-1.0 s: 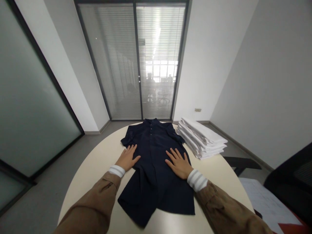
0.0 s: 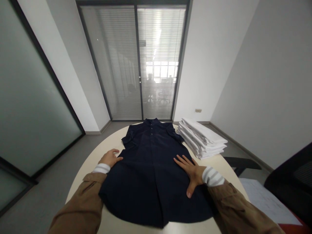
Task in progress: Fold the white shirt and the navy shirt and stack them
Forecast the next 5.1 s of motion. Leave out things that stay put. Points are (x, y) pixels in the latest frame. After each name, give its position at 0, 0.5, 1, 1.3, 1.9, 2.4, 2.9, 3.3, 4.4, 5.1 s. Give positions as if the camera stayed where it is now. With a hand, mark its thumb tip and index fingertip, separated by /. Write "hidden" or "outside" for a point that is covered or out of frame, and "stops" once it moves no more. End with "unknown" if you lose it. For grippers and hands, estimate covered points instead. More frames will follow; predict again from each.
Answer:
navy shirt: (155, 169) (154, 177) (153, 181) (156, 181) (153, 174) (151, 174) stops
left hand: (123, 157)/(120, 153) (122, 159)/(119, 146) (136, 175)/(132, 168) (153, 158)/(150, 148) (151, 156)/(148, 147) (155, 167)/(155, 155) (163, 170)/(164, 158) stops
right hand: (189, 198)/(174, 158) (191, 211)/(175, 171) outside/(166, 185) (170, 176)/(168, 164) (182, 140)/(179, 134) (180, 139)/(178, 137) (170, 142)/(175, 134) (174, 134)/(179, 133) (178, 148)/(177, 142) (173, 150)/(171, 142)

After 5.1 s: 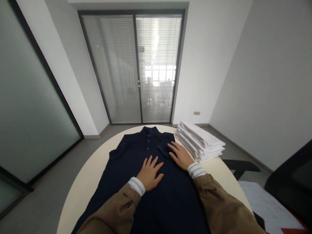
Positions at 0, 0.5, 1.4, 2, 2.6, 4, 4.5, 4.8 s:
left hand: (162, 175)/(164, 163) (134, 153)/(132, 146) (117, 145)/(112, 138) (130, 151)/(130, 147) (137, 154)/(134, 147) (119, 152)/(115, 150) (127, 148)/(125, 146) (138, 147)/(137, 145)

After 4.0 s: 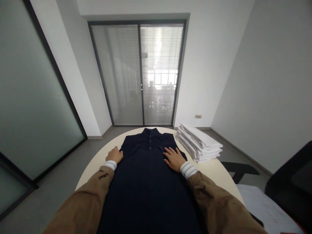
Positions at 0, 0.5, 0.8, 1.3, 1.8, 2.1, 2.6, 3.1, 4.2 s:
navy shirt: (150, 180) (148, 180) (152, 179) (154, 179) (154, 180) (156, 181) (157, 182) (157, 180) (155, 177)
left hand: (123, 151)/(119, 149) (130, 147)/(128, 145) (141, 147)/(139, 144) (147, 159)/(144, 155) (145, 178)/(138, 180) (136, 193)/(132, 191) (147, 193)/(139, 193) (141, 192)/(145, 189) (151, 168)/(152, 156)
right hand: (163, 160)/(162, 154) (154, 164)/(153, 156) unknown

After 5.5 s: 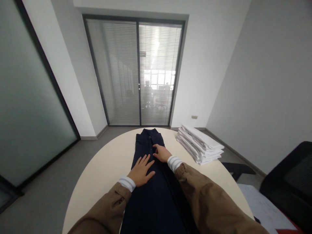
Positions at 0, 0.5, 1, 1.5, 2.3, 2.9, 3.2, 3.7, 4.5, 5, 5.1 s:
navy shirt: (154, 182) (154, 183) (154, 184) (154, 186) (155, 186) (155, 186) (155, 184) (155, 184) (160, 184) stops
right hand: (154, 155)/(154, 146) (153, 156)/(153, 149) (159, 174)/(153, 172) (164, 186)/(158, 184) (170, 226)/(161, 220) (161, 192)/(154, 186) (159, 181)/(154, 166) (158, 181)/(154, 165) (161, 180)/(155, 166) (163, 180)/(155, 166) (165, 182)/(155, 168)

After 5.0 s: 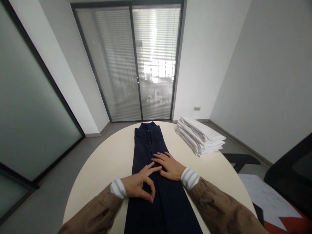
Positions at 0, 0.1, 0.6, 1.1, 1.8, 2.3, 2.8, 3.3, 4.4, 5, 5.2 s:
navy shirt: (156, 177) (157, 178) (158, 177) (157, 176) (157, 172) (155, 168) (155, 166) (159, 184) (158, 174) (158, 183) (159, 182)
left hand: (153, 205)/(156, 199) (156, 208)/(158, 201) (162, 216)/(164, 204) (138, 145)/(139, 140) (139, 142)/(139, 138) (140, 140)/(141, 136) (138, 134)/(140, 131) (138, 163)/(133, 153) (142, 148)/(144, 145) (142, 181)/(143, 158) (144, 174)/(145, 155)
right hand: (160, 174)/(152, 160) (161, 176)/(151, 162) (162, 183)/(152, 161) (162, 156)/(159, 147) (162, 146)/(162, 142) (159, 135)/(159, 132) (161, 129)/(165, 124) (169, 174)/(162, 156) (168, 151)/(165, 146) (174, 182)/(173, 150) (172, 174)/(172, 148)

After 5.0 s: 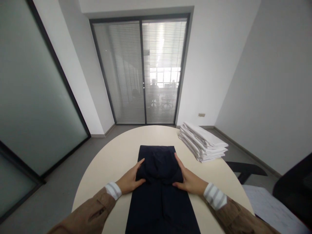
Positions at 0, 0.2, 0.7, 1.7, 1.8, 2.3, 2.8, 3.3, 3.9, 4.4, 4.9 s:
navy shirt: (159, 184) (160, 183) (161, 167) stops
left hand: (145, 181)/(146, 159) (146, 174)/(148, 156) (150, 159)/(147, 146) (145, 166)/(143, 163) (149, 176)/(148, 167) (150, 194)/(153, 176) (150, 185)/(151, 171) (150, 193)/(153, 174) (143, 172)/(155, 165) (140, 165)/(143, 156) (151, 178)/(150, 163)
right hand: (175, 184)/(175, 153) (173, 176)/(174, 151) unknown

